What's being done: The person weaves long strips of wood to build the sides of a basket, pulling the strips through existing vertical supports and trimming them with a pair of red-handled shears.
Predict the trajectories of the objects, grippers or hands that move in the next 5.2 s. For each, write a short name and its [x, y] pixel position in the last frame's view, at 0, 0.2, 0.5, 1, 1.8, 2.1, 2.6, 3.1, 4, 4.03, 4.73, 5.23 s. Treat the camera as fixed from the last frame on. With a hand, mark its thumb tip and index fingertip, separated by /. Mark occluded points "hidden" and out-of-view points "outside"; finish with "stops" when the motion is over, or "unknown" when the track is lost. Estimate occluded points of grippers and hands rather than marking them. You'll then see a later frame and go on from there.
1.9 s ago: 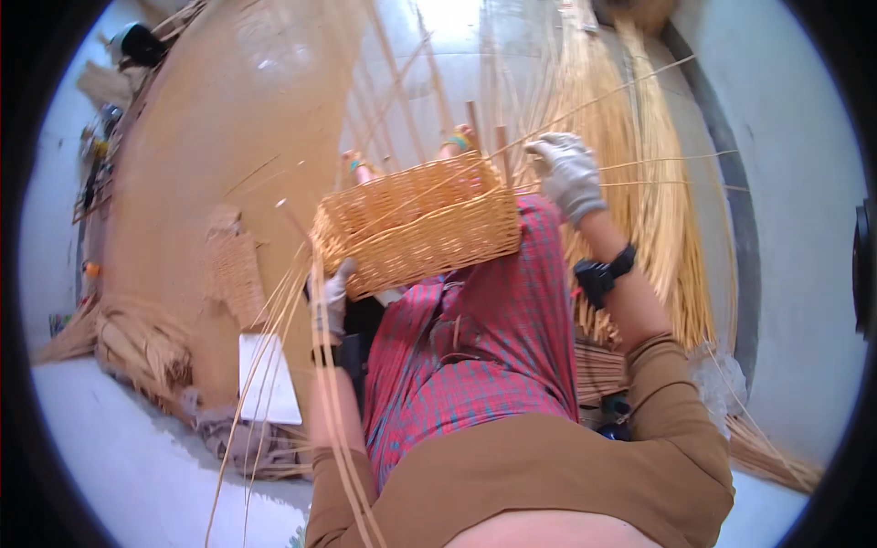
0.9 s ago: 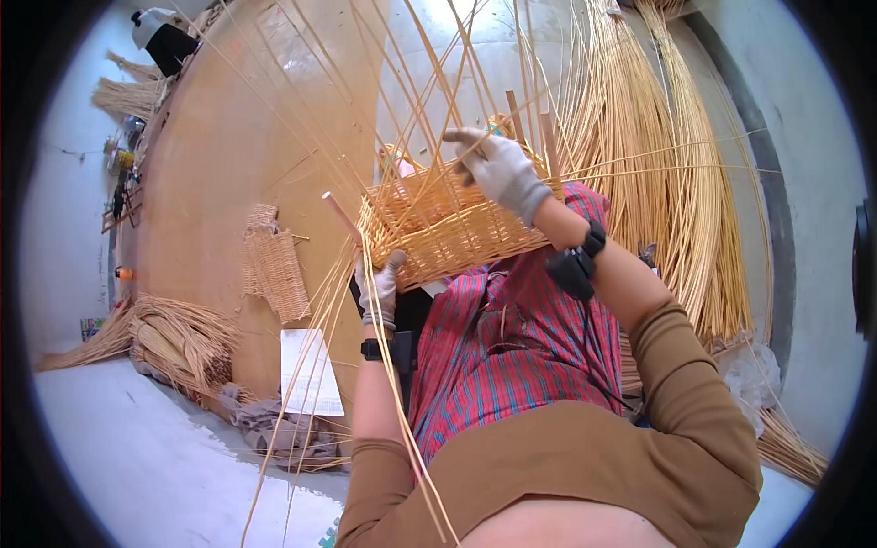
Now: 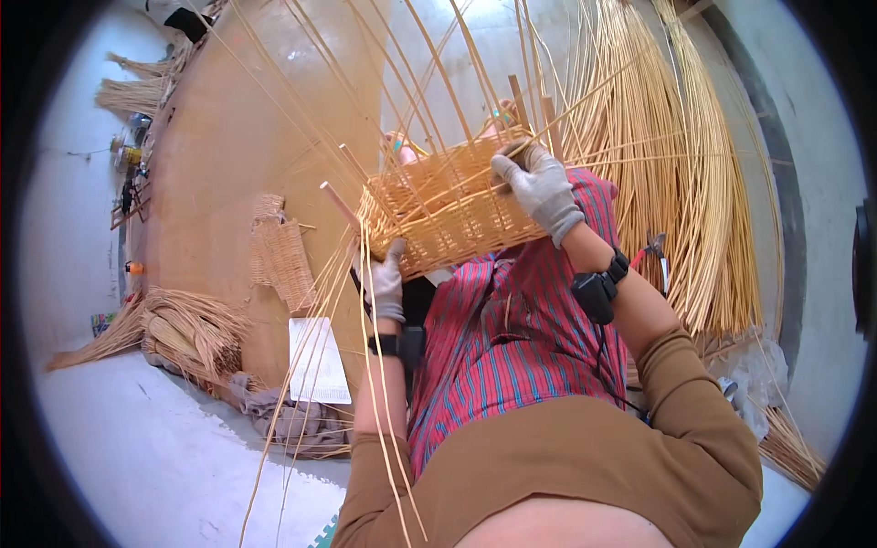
left hand: [400, 239]/[371, 229] [421, 249]/[400, 238] [425, 247]/[414, 220] [470, 187]/[472, 191] [530, 206]/[509, 154] [524, 207]/[531, 164] [494, 209]/[493, 181] [496, 219]/[492, 181] [520, 228]/[519, 198] [501, 237]/[499, 209] [438, 201]/[437, 202] [516, 218]/[497, 168]
right hand: [496, 166]/[500, 169] [466, 208]/[465, 195] [446, 233]/[442, 206] [538, 151]/[532, 148] [553, 78]/[551, 72] [600, 135]/[606, 131] [524, 188]/[551, 163] [528, 192]/[546, 168] [590, 136]/[590, 114] [560, 153]/[555, 129] [454, 161]/[449, 130] [510, 137]/[500, 111]

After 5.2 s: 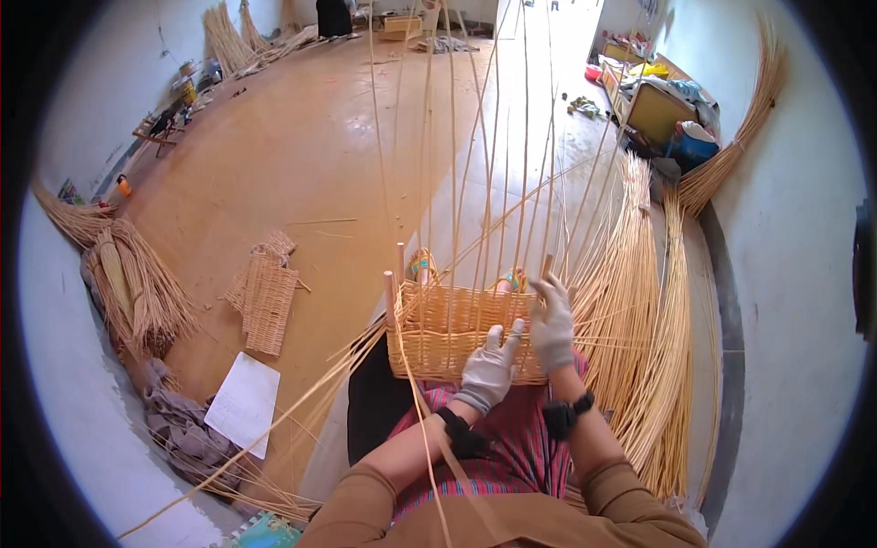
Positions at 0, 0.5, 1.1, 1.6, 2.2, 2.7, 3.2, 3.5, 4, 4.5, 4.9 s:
rectangular wicker basket: [463, 333] [475, 334] [480, 333] [483, 336] [487, 334] [470, 334] [480, 334] [480, 337] [484, 337] [479, 336] [474, 332]
left hand: [512, 364]/[517, 321] [503, 367]/[511, 341] [392, 347]/[386, 345] [401, 355]/[398, 325] [408, 349]/[399, 325] [433, 322]/[427, 308] [436, 324]/[432, 331] [426, 328]/[420, 335] [465, 335]/[458, 314] [482, 320]/[472, 313] [540, 321]/[536, 300]
right hand: [536, 302]/[538, 280] [537, 350]/[552, 323] [408, 375]/[411, 364] [424, 270]/[475, 270] [436, 300]/[433, 287] [504, 319]/[504, 312] [478, 352]/[478, 349] [441, 330]/[453, 340] [488, 362]/[491, 345] [566, 313]/[575, 297] [562, 269]/[568, 239]

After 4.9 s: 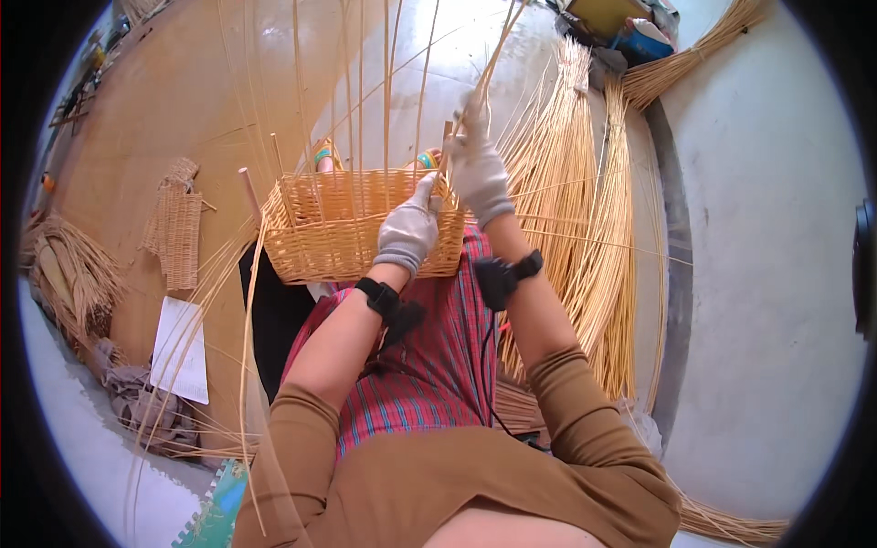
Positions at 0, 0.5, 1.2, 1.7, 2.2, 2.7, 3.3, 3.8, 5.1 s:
left hand: [439, 204]/[433, 180] [458, 231]/[455, 178] [480, 141]/[484, 134] [256, 263]/[250, 259] [246, 281]/[263, 266] [270, 271]/[263, 263] [285, 251]/[274, 226] [277, 259]/[285, 216] [295, 261]/[292, 246]
right hand: [458, 140]/[463, 104] [534, 199]/[524, 181] [446, 204]/[459, 203] [449, 213]/[461, 201] [256, 323]/[241, 298] [243, 317]/[241, 310] [246, 290]/[243, 281] [272, 324]/[272, 307] [310, 219]/[319, 207]

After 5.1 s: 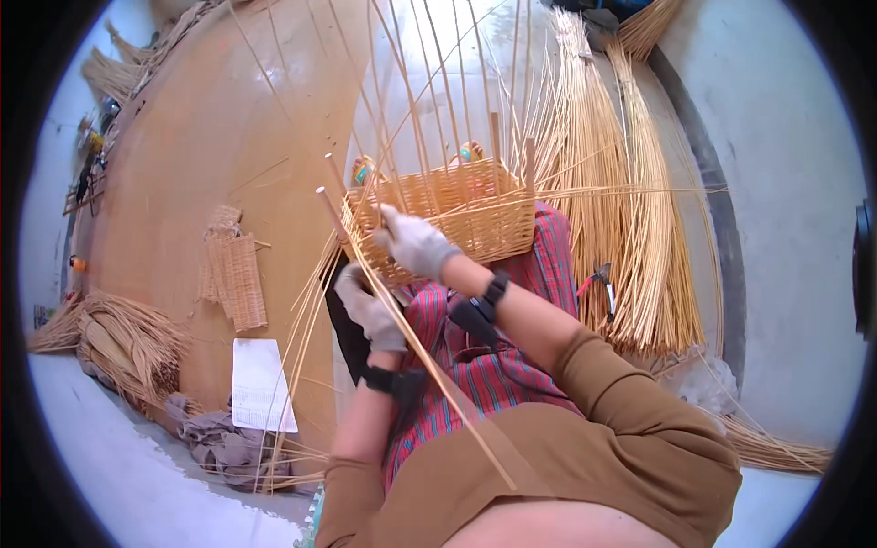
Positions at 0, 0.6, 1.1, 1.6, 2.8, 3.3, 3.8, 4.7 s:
rectangular wicker basket: [443, 222] [437, 221] [442, 221] [434, 229] [454, 216] [461, 214] [454, 217] [443, 221]
left hand: [375, 266]/[368, 253] [425, 205]/[421, 210] [442, 193]/[433, 182] [472, 202]/[465, 195] [364, 254]/[349, 240] [357, 253]/[348, 244] [355, 256]/[347, 247] [380, 241]/[371, 220]
right hand: [382, 224]/[386, 212] [493, 186]/[490, 175] [523, 184]/[523, 173] [518, 209]/[525, 177] [352, 180]/[361, 164] [352, 180]/[362, 148] [387, 203]/[382, 193] [443, 209]/[443, 207]

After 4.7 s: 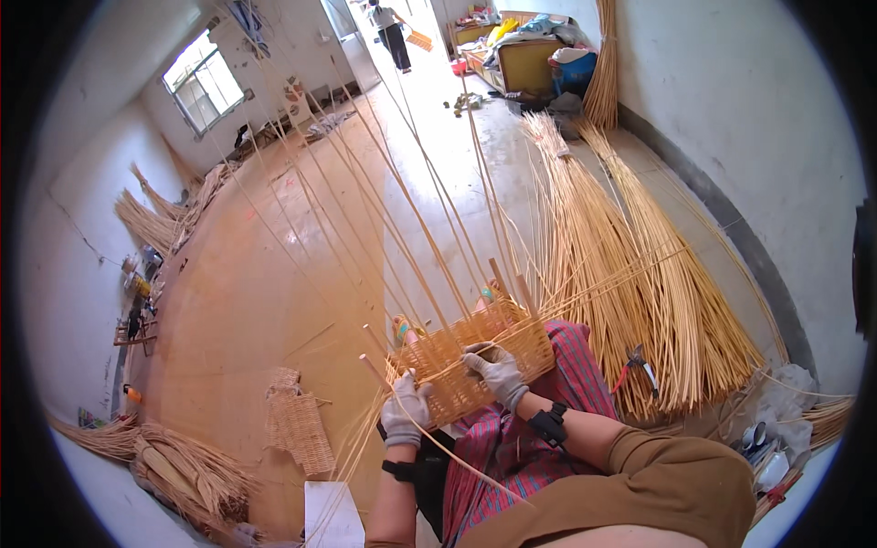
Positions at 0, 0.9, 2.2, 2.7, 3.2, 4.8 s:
left hand: [421, 391]/[410, 375] [429, 363]/[416, 374] [508, 357]/[512, 320] [411, 413]/[392, 408] [408, 393]/[394, 389] [411, 395]/[399, 379]
right hand: [466, 355]/[466, 353] [490, 342]/[484, 341] [512, 295]/[505, 265] [450, 427]/[431, 411] [357, 427]/[346, 417] [443, 380]/[442, 365]

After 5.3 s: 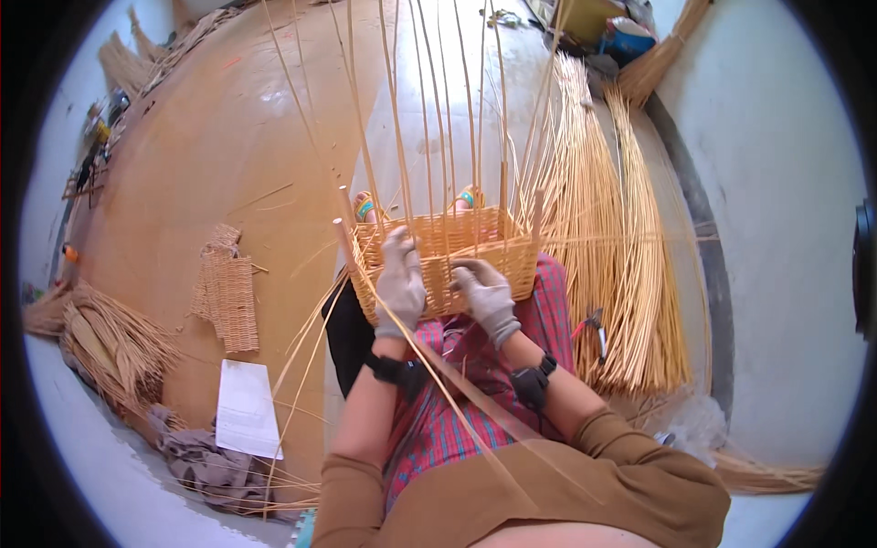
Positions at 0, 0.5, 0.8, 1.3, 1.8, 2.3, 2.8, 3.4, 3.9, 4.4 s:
left hand: [414, 254]/[404, 232] [472, 255]/[475, 219] [480, 271]/[493, 233] [359, 284]/[333, 282] [364, 274]/[344, 258] [386, 289]/[369, 277] [411, 297]/[403, 253] [458, 281]/[456, 256] [382, 277]/[368, 255] [374, 260]/[350, 251]
right hand: [454, 270]/[454, 256] [520, 240]/[526, 220] [544, 225]/[547, 195] [464, 278]/[462, 253] [369, 333]/[346, 314] [442, 247]/[435, 247] [483, 225]/[487, 210] [500, 273]/[496, 258] [425, 276]/[416, 273] [445, 226]/[456, 197]

